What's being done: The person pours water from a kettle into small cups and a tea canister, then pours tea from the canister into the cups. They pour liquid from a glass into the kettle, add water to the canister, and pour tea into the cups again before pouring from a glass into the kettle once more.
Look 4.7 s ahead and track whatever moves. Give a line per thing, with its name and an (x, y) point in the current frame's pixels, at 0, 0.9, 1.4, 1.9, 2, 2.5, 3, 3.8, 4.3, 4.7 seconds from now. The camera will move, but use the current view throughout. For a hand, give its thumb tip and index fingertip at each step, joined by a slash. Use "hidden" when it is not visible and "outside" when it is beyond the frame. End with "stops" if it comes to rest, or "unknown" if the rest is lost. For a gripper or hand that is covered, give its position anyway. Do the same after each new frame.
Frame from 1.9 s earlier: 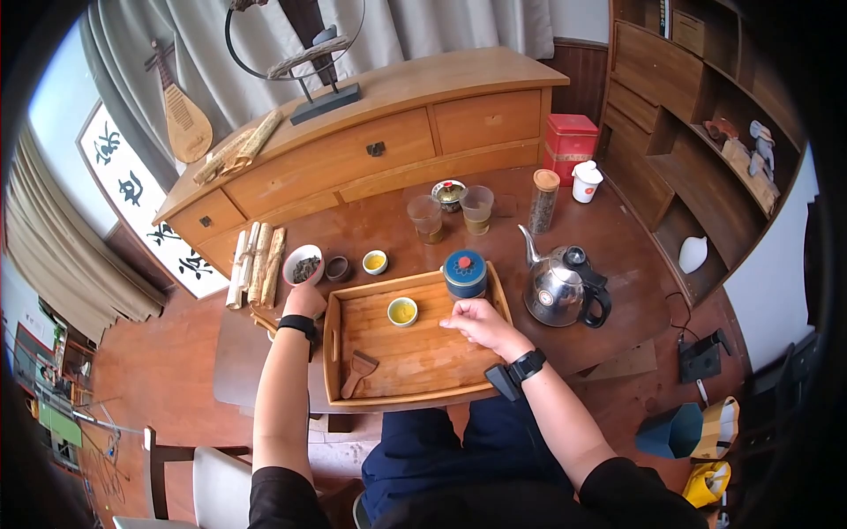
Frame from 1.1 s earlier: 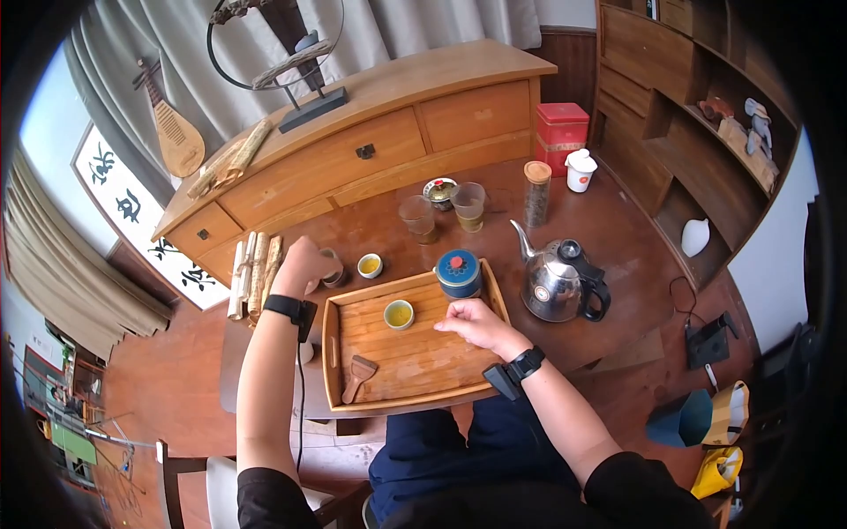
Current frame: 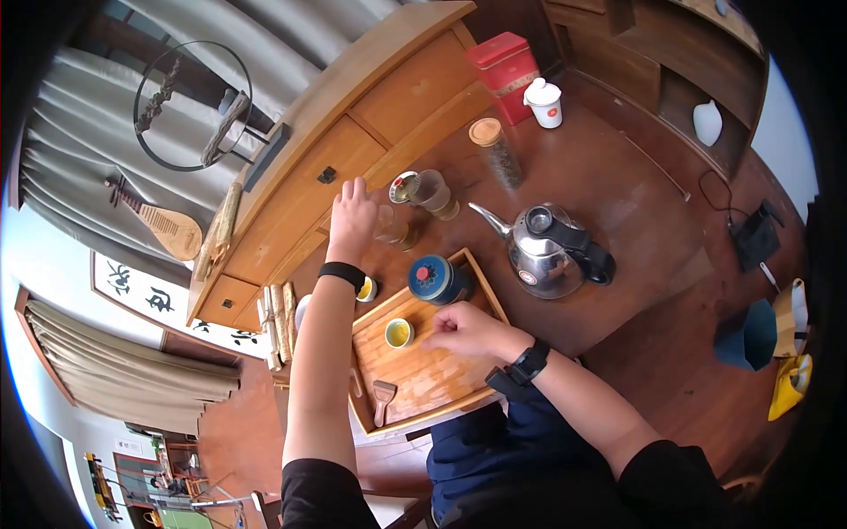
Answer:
small celadon teacup: (359, 281) (376, 354) stops
small celadon teacup: (365, 288) (365, 288) (365, 288) (366, 286) (366, 285) (349, 227) (354, 264) (363, 324) (376, 323) (377, 328)
left hand: (370, 215)/(372, 195) (386, 367)/(370, 346) (364, 318)/(353, 309) (380, 295)/(359, 287) (378, 293)/(359, 285) (362, 232)/(345, 223) (366, 220)/(370, 199) (370, 332)/(353, 324) (383, 337)/(364, 319) (387, 352)/(375, 315)

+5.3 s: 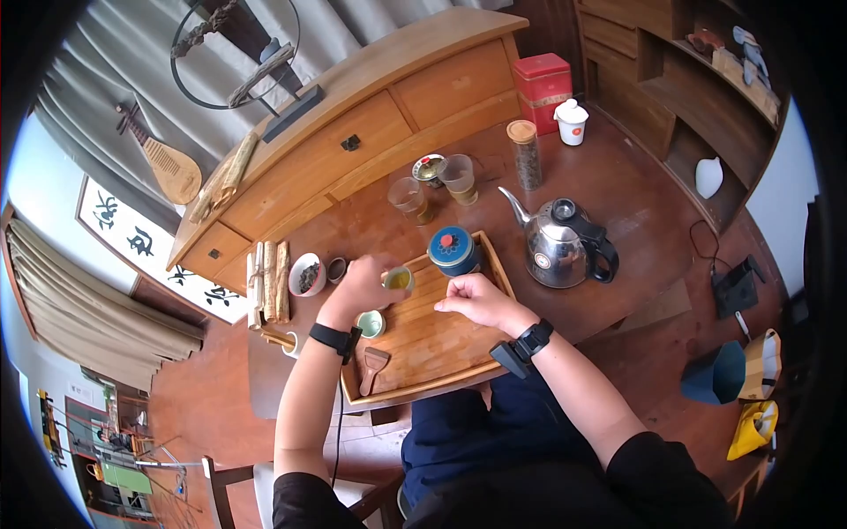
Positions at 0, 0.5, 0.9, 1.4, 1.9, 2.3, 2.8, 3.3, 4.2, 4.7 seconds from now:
small celadon teacup: (398, 280) (382, 186) (391, 181) (390, 210) (389, 247) (412, 322) (405, 321) (392, 319) stops
left hand: (404, 294)/(397, 269) (391, 195)/(379, 178) (400, 192)/(390, 172) (396, 183)/(397, 168) (395, 263)/(391, 234) (411, 340)/(411, 315) (403, 339)/(404, 315) (411, 353)/(403, 327) (394, 353)/(395, 343) (403, 356)/(404, 332)

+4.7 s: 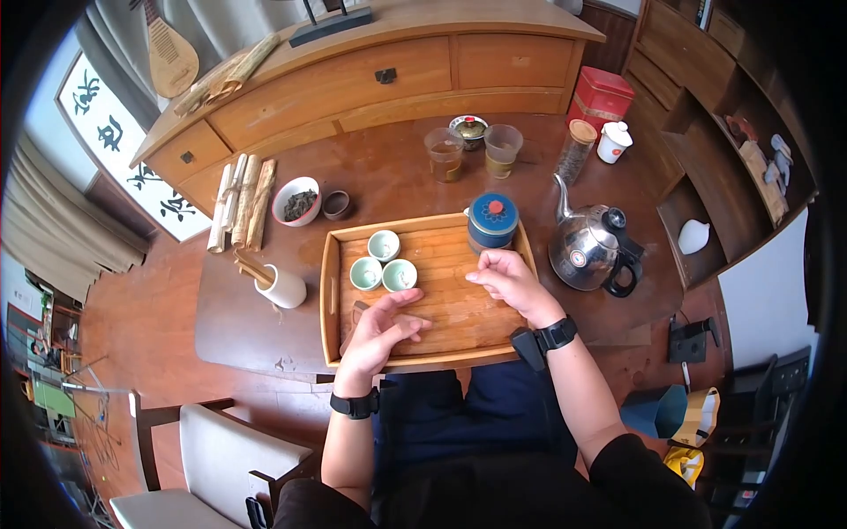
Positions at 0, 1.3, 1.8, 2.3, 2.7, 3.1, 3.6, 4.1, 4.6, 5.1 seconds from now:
steel gooseneck kettle: (588, 250) (588, 250) (586, 249) (587, 249) (590, 248) (605, 241) (484, 268) (440, 264) (430, 251) (420, 246)
steel kettle lid with black knob: (610, 221) (610, 221) (611, 222) (612, 222) (614, 223) (645, 206) (473, 203) (407, 209) (384, 203) (366, 205)
left hand: (415, 323)/(417, 295) (405, 323)/(403, 313) (407, 320)/(404, 309) (335, 204)/(338, 204) (298, 208)/(318, 214) stops
right hand: (468, 275)/(485, 279) (631, 242)/(644, 236) (631, 238)/(630, 240) (630, 238)/(628, 243) (632, 236)/(627, 244) (667, 222)/(658, 232) (500, 207)/(512, 221) (414, 209)/(464, 216) (382, 197)/(429, 194) (363, 197)/(397, 187)

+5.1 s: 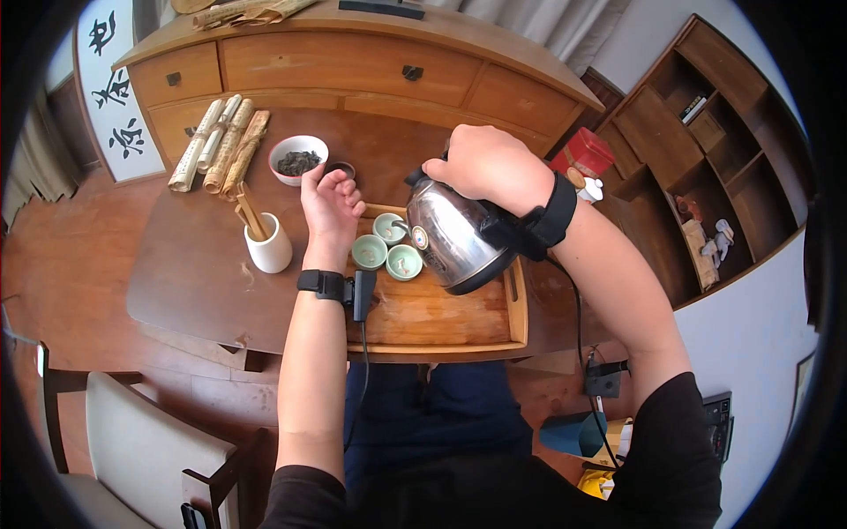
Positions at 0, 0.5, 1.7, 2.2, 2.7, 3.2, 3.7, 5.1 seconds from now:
steel gooseneck kettle: (459, 233) (456, 221) (586, 265) (589, 278) (581, 269) (598, 255) stops
steel kettle lid with black knob: (417, 180) (404, 172) (602, 214) (612, 257) (603, 253) stops
blue tea canister with red knob: (497, 234) (497, 234) (497, 234) (497, 234) (497, 234) (498, 234) (490, 230) (405, 211)
right hand: (435, 169)/(461, 172) (413, 150)/(446, 149) (624, 226)/(617, 241) (621, 272)/(612, 279) (610, 271)/(612, 271) (512, 256)/(538, 210) (484, 238)/(502, 205) (417, 223)/(395, 198)

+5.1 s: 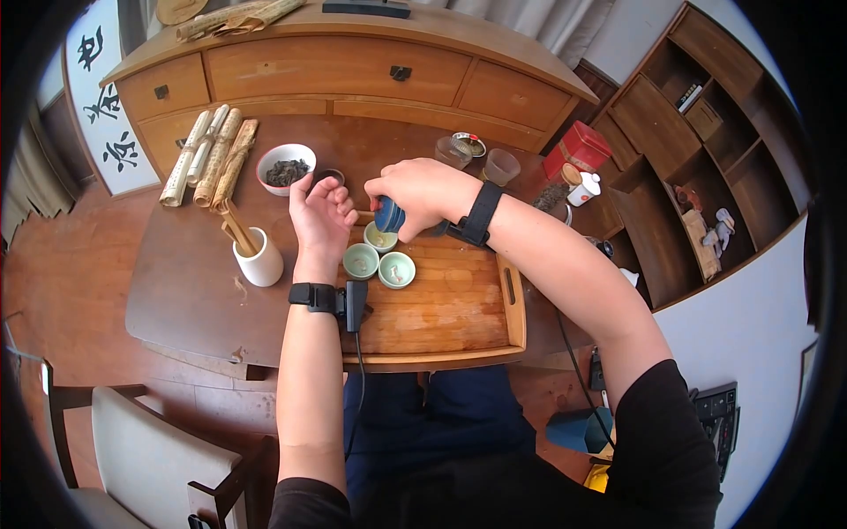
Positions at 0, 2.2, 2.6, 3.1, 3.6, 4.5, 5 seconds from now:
blue tea canister with red knob: (396, 217) (412, 248) (413, 237) (376, 244) (366, 240) (391, 223) (465, 236)
right hand: (407, 230)/(383, 205) (425, 268)/(397, 240) (421, 259)/(397, 222) (387, 260)/(361, 231) (376, 255)/(352, 226) (391, 246)/(374, 205) (459, 252)/(470, 200)

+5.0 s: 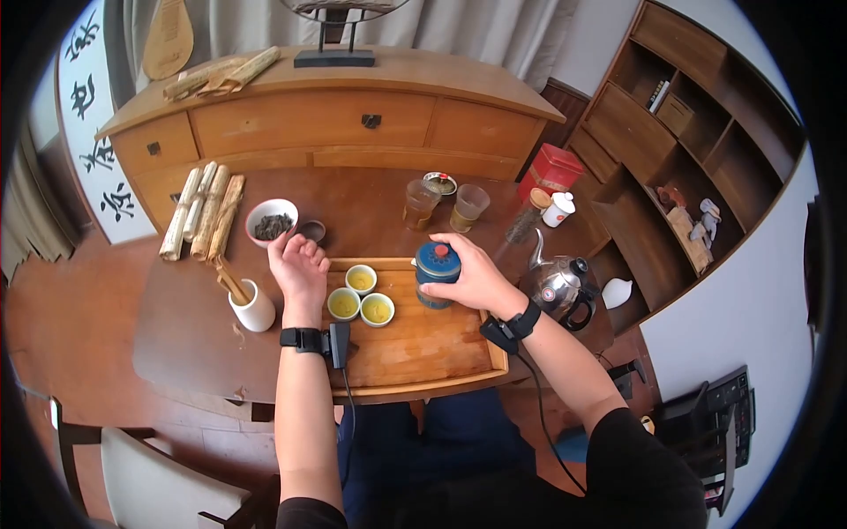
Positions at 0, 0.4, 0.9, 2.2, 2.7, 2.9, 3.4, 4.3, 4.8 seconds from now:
steel kettle lid with black knob: (577, 267) (577, 267) (577, 267) (606, 281) (603, 286) stops
blue tea canister with red knob: (437, 272) (441, 284) (445, 295) stops
clear glass of tea: (421, 204) (421, 204) (421, 204) (429, 200) (525, 204) (550, 220) (573, 246) (572, 249) (578, 250)
left hand: (281, 232)/(299, 241) (284, 231)/(304, 241) (288, 229)/(309, 240) (440, 209)/(420, 187) (534, 217)/(520, 185) (556, 235)/(549, 202) (572, 265)/(573, 231) (565, 268)/(575, 236) (567, 266)/(588, 239)
right hand: (428, 288)/(435, 239) (439, 298)/(452, 253) (507, 294)/(518, 243) (599, 275)/(621, 277) (594, 283)/(620, 275) stops

